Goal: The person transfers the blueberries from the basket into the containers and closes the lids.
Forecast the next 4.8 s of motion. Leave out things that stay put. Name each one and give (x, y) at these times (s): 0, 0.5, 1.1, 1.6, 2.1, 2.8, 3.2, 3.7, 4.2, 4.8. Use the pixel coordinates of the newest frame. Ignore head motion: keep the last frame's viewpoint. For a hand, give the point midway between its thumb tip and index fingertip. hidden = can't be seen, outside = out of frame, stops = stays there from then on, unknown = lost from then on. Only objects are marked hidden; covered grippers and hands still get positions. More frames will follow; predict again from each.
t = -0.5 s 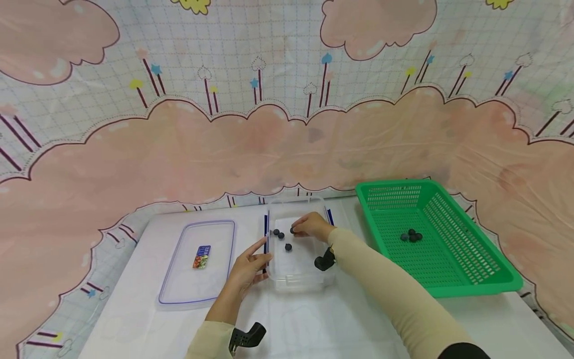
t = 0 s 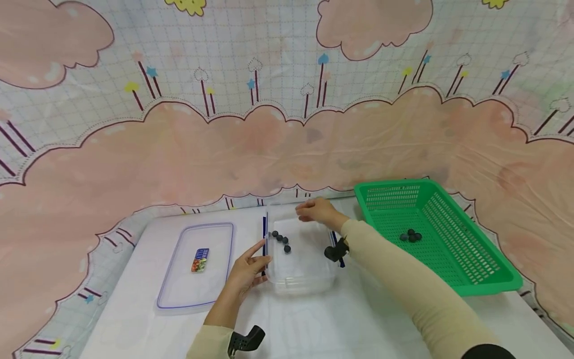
dark blueberry: (418, 236) (418, 236) (418, 236) (419, 236) (418, 234) (418, 234) (417, 229) (416, 223) (395, 217) (373, 215)
right hand: (293, 211) (394, 194) (412, 231) (410, 236) (411, 234) (410, 231) unknown

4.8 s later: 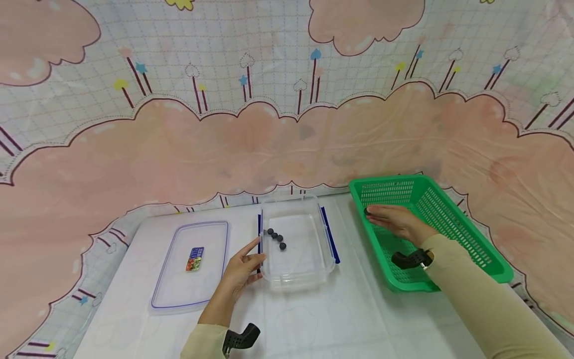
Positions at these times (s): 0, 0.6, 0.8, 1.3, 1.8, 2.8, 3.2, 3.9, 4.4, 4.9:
dark blueberry: (367, 210) (354, 210) (347, 210) (328, 216) (319, 220) (290, 227) (287, 237) stops
right hand: (363, 209) (352, 207) (344, 208) (324, 215) (314, 219) (284, 224) (281, 235) (310, 197) (402, 213) (400, 228)

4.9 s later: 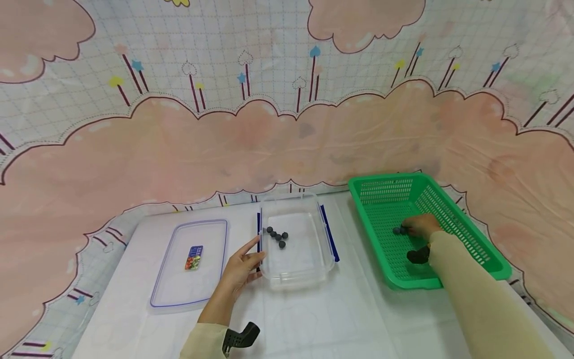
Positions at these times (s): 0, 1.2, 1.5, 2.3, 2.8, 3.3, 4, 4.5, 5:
dark blueberry: (404, 225) (406, 218) (403, 216) (383, 213) (366, 210) (355, 207) (328, 215) (324, 218) (313, 211)
right hand: (398, 225) (398, 215) (394, 214) (377, 211) (363, 209) (351, 205) (324, 214) (318, 214) (308, 209)

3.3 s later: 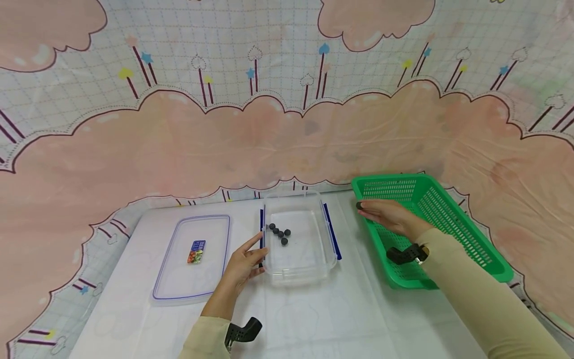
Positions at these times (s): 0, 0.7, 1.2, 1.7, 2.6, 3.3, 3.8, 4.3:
dark blueberry: (359, 205) (332, 213) (328, 215) (317, 208) (295, 223) (300, 237) stops
right hand: (355, 204) (328, 212) (322, 212) (311, 207) (289, 222) (326, 188) (405, 219) (398, 228)

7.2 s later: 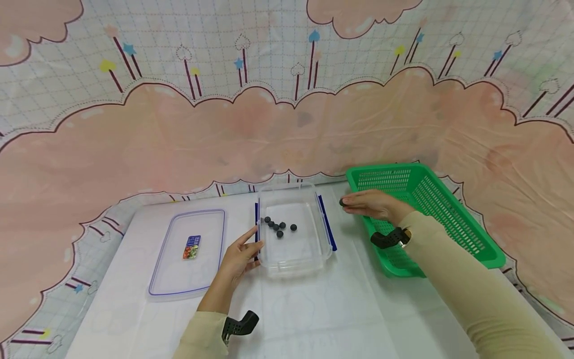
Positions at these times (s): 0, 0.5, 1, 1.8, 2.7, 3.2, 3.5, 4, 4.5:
dark blueberry: (343, 202) (326, 206) (320, 208) (301, 204) (291, 220) stops
right hand: (337, 202) (321, 205) (314, 206) (295, 205) (285, 219) (286, 212) (332, 178) (387, 209) (383, 219)

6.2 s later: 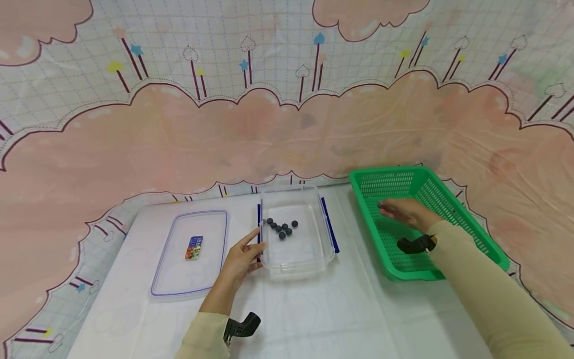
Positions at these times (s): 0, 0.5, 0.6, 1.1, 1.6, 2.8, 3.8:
dark blueberry: (380, 205) (376, 208) (375, 208) (362, 208) (340, 212) (306, 217) (298, 227)
right hand: (375, 202) (372, 204) (371, 204) (357, 205) (334, 211) (301, 215) (294, 223)

